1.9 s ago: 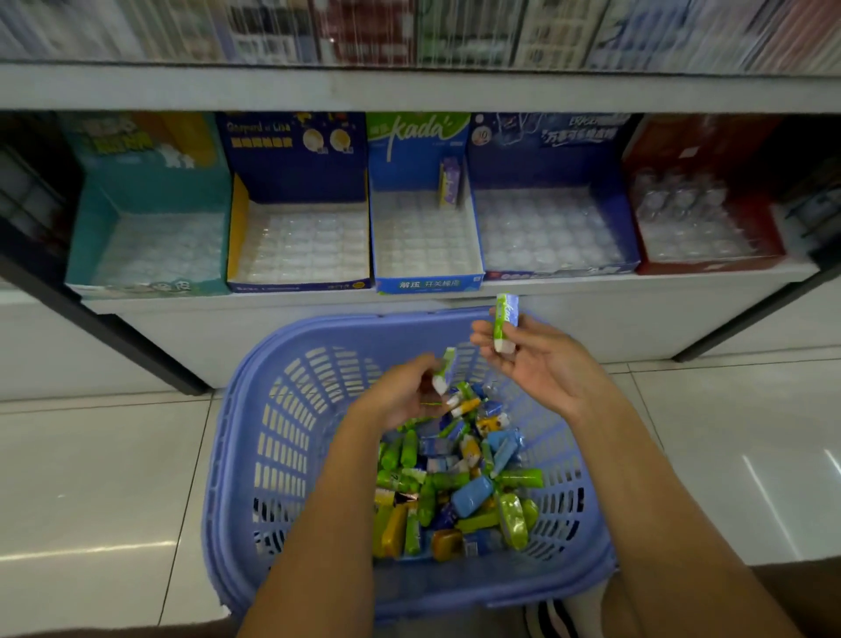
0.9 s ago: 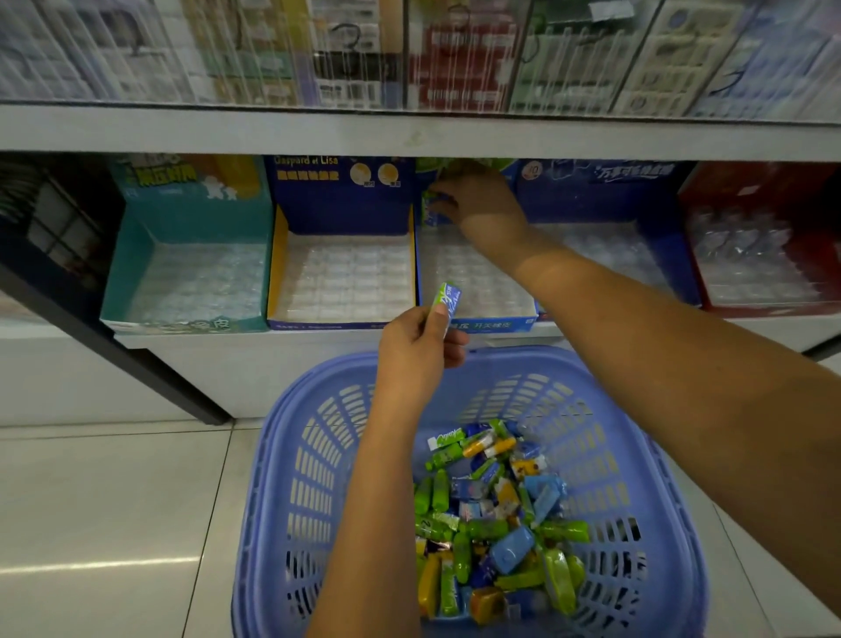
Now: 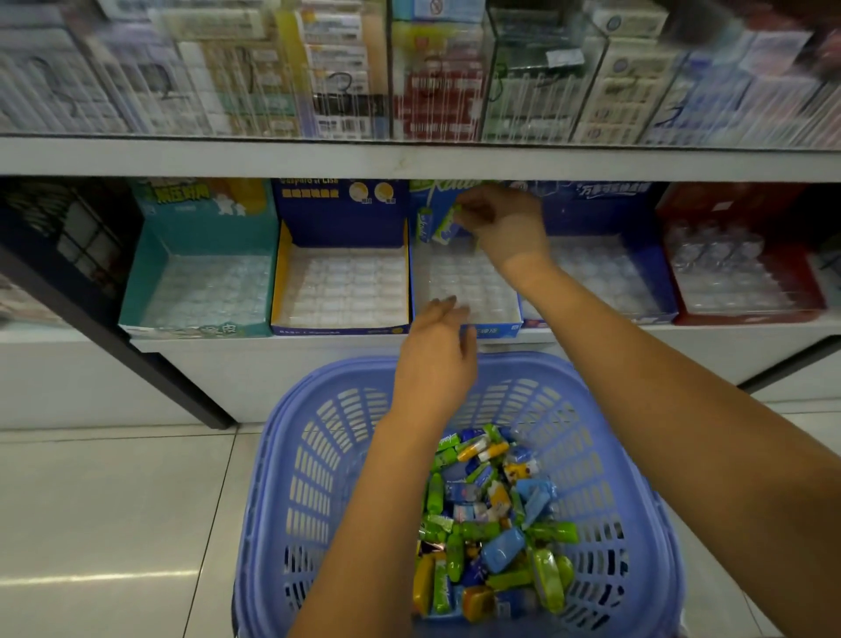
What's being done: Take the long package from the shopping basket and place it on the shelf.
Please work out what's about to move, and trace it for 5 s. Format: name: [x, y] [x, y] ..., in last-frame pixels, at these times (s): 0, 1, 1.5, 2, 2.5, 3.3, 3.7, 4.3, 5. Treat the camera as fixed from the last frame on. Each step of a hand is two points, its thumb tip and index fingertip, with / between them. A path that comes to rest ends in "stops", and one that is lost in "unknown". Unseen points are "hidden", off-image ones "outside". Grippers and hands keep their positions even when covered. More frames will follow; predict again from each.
green and blue Kada package: [449, 224] [425, 229] stops
green and blue Kada package: [447, 442] [447, 442] [447, 442] [475, 456] [486, 352] [426, 228] stops
green and blue Kada package: hidden hidden hidden hidden [499, 369] [419, 295] [410, 299] [416, 284] [426, 239]
left hand: [470, 324]/[461, 294] [464, 357]/[468, 361] [447, 522]/[444, 478] [443, 456]/[447, 468] [480, 363]/[488, 364] [403, 301]/[410, 297] [398, 307]/[405, 302] [416, 295]/[405, 293] [477, 339]/[464, 297]
right hand: [459, 214]/[459, 205] [456, 290]/[457, 279] [491, 479]/[471, 465] [474, 459]/[481, 454] [502, 353]/[491, 354] [432, 229]/[435, 222] [428, 229]/[430, 216] [409, 264]/[424, 279] [438, 238]/[440, 224]

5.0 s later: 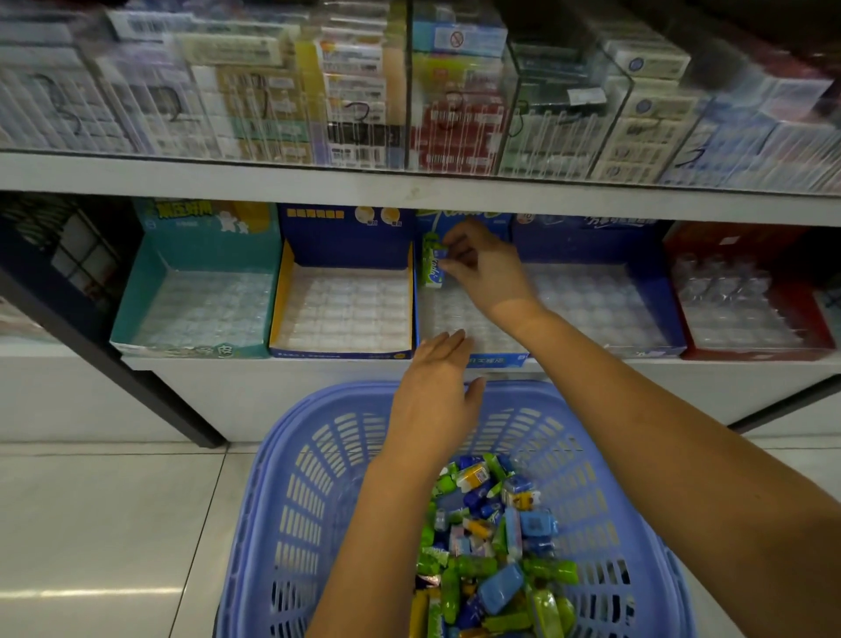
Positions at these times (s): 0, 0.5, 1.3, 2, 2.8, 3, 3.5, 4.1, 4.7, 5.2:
green and blue Kada package: hidden hidden hidden [466, 404] [444, 333] [424, 335] [448, 374] [441, 331] [436, 278] [433, 286]
pink and blue Kada package: hidden hidden hidden [509, 404] [483, 312] [483, 242] [472, 248] stops
left hand: [482, 368]/[469, 325] [482, 353]/[484, 351] [457, 541]/[443, 551] [469, 378]/[487, 380] [466, 323]/[469, 309] [438, 314]/[457, 323] [440, 330]/[466, 346] [433, 327]/[456, 322] [471, 370]/[453, 321] [471, 357]/[460, 324]
right hand: [444, 263]/[446, 248] [448, 289]/[450, 271] [526, 537]/[502, 523] [498, 397]/[490, 406] [492, 300]/[490, 297] [491, 230]/[501, 240] [473, 241]/[471, 231] [446, 305]/[450, 309] [442, 276]/[448, 265] [450, 298]/[443, 265]

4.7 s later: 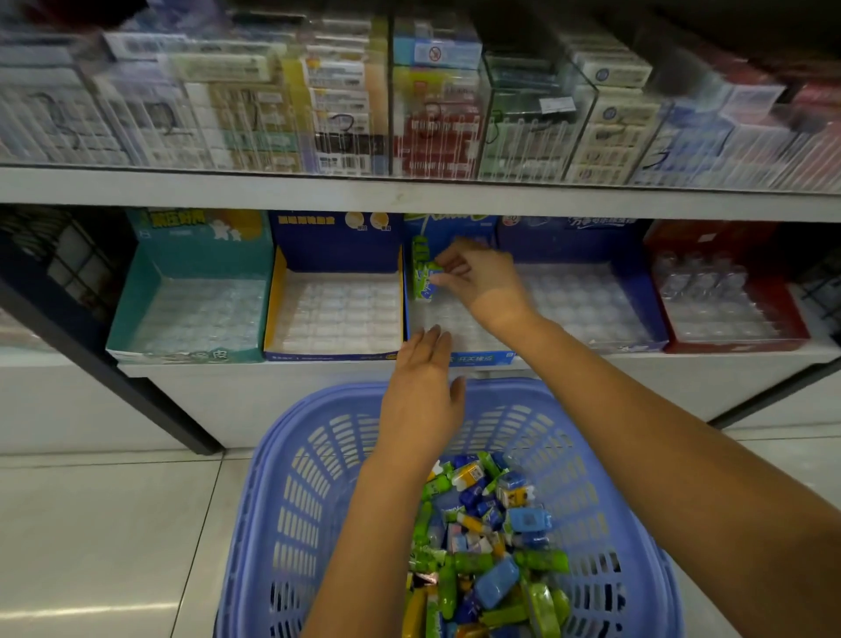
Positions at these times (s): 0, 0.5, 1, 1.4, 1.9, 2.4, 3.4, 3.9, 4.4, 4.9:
pink and blue Kada package: hidden hidden hidden hidden hidden hidden [458, 499] [530, 317] [479, 253] [465, 253]
pink and blue Kada package: hidden hidden hidden hidden hidden hidden hidden [466, 369] [435, 349] [436, 347]
green and blue Kada package: hidden hidden hidden hidden hidden hidden hidden [443, 383] [419, 365] [418, 363]
left hand: [461, 368]/[443, 321] [461, 355]/[449, 323] [436, 538]/[428, 549] [433, 522]/[428, 521] [446, 517]/[452, 503] [404, 467]/[398, 498] [446, 492]/[439, 499] [464, 365]/[482, 362] [436, 345]/[447, 338] [436, 343]/[448, 335]
right hand: [431, 278]/[437, 267] [439, 299]/[432, 267] [456, 471]/[440, 447] [485, 510]/[480, 504] [465, 502]/[465, 499] [452, 535]/[449, 515] [462, 486]/[458, 474] [539, 312]/[540, 298] [488, 248]/[480, 242] [466, 243]/[459, 230]

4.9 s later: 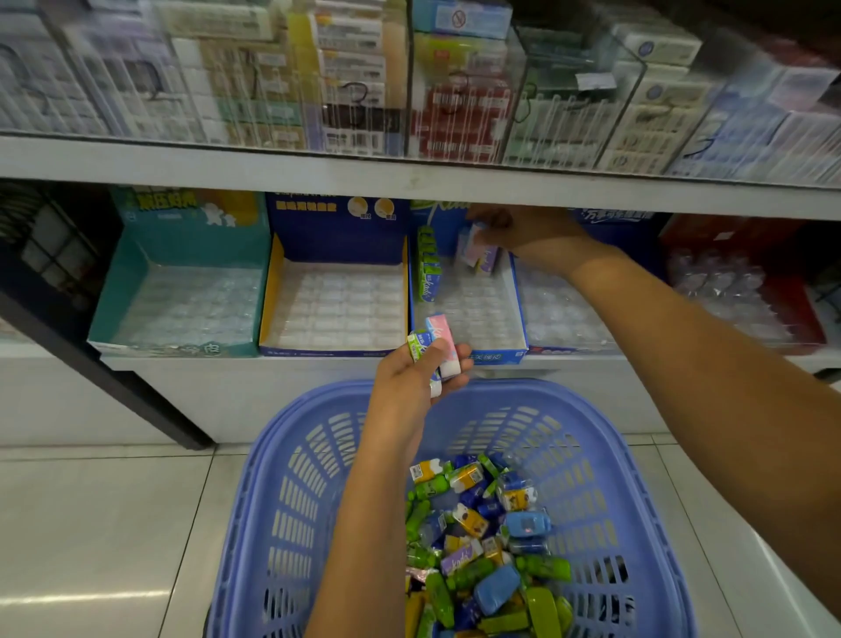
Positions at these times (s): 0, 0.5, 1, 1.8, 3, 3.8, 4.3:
pink and blue Kada package: [444, 345] [444, 345] [444, 346] [475, 254] hidden hidden [468, 262]
green and blue Kada package: [424, 362] [426, 362] [425, 361] [415, 350] [458, 282] [430, 293] [430, 293]
left hand: [444, 341]/[456, 333] [446, 340]/[456, 334] [445, 341]/[456, 334] [431, 334]/[453, 359] [415, 325]/[432, 318] [462, 354]/[480, 369] [437, 554]/[431, 541]
right hand: [476, 236]/[468, 221] [452, 229]/[481, 223] [470, 244]/[481, 258] [484, 249]/[487, 232] [463, 280]/[472, 262] [443, 305]/[459, 299] [520, 514]/[512, 518]

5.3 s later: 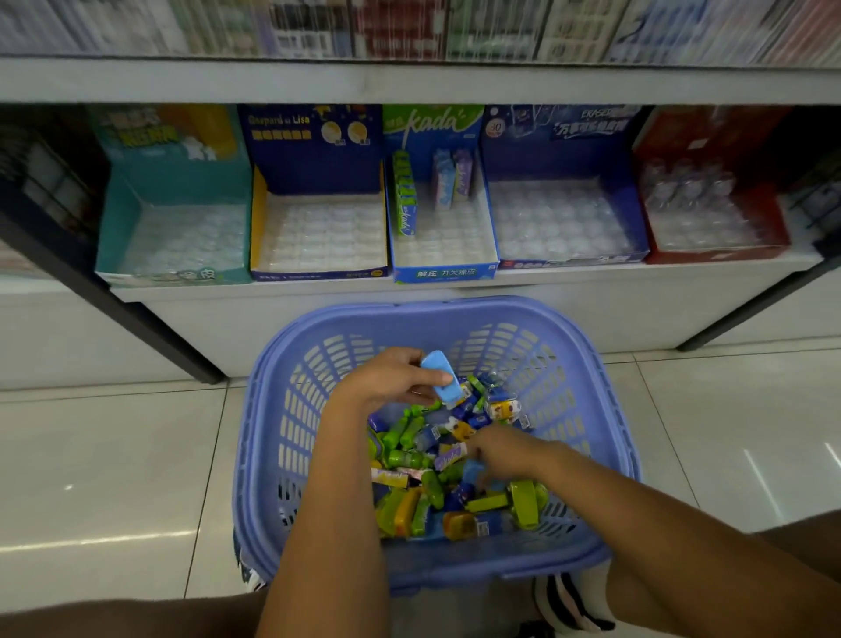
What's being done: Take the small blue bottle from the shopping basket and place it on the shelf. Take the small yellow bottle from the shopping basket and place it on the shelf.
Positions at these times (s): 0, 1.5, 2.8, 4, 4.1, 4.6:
small light blue bottle: [472, 474] [226, 188] [231, 180] stops
small light blue bottle: [443, 378] [151, 264] [213, 201] [229, 201] stops
purple and yellow Kada package: [451, 455] [451, 455] [451, 455] hidden hidden [422, 383]
left hand: [449, 374]/[446, 372] [168, 232]/[198, 254] [261, 268]/[239, 238] [419, 461]/[417, 442] [421, 450]/[416, 446] [424, 381]/[424, 397]
right hand: [477, 483]/[484, 468] [241, 167]/[247, 173] [211, 187]/[218, 177] [453, 456]/[456, 462] [459, 448]/[467, 454] [464, 403]/[458, 402]

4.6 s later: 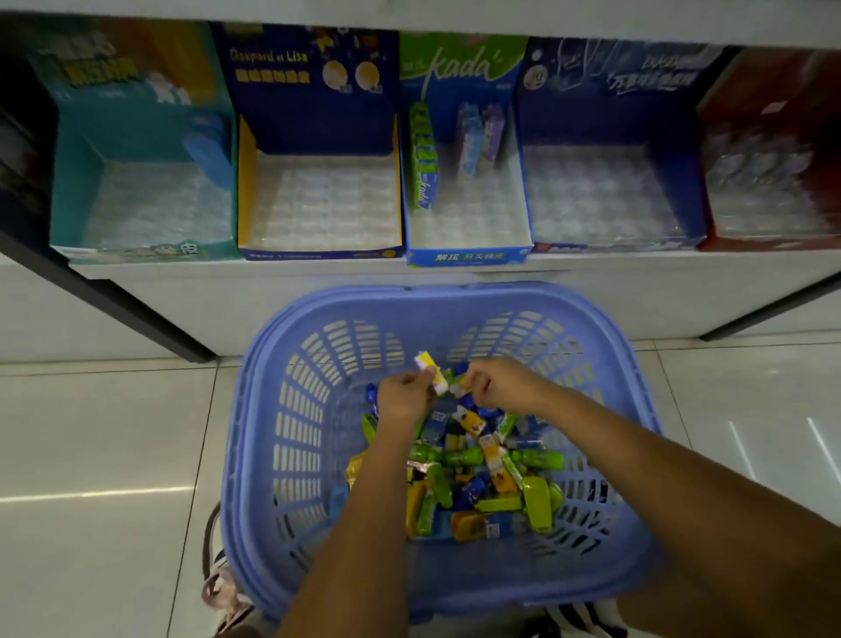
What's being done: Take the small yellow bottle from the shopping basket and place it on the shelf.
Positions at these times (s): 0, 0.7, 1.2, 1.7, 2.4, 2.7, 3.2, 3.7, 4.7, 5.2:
purple and yellow Kada package: [431, 372] [416, 347] [383, 268] [372, 240] [359, 245] [366, 245] [465, 205] [495, 151] stops
green and blue Kada package: hidden hidden [461, 262] [414, 204] [426, 178] [426, 193] stops
left hand: [433, 370]/[433, 388] [442, 344]/[438, 367] [433, 272]/[431, 289] [412, 227]/[408, 248] [340, 212]/[386, 231] [344, 221]/[383, 233] [451, 203]/[456, 205] [504, 271]/[490, 216] [442, 454]/[435, 407] [447, 427]/[446, 411]
right hand: [476, 395]/[469, 393] [479, 409]/[476, 408] [467, 255]/[450, 242] [448, 199]/[439, 181] [441, 170]/[440, 156] [437, 191]/[437, 177] [468, 193]/[471, 170] [503, 133]/[498, 122] [516, 420]/[514, 387] [499, 414]/[500, 371]

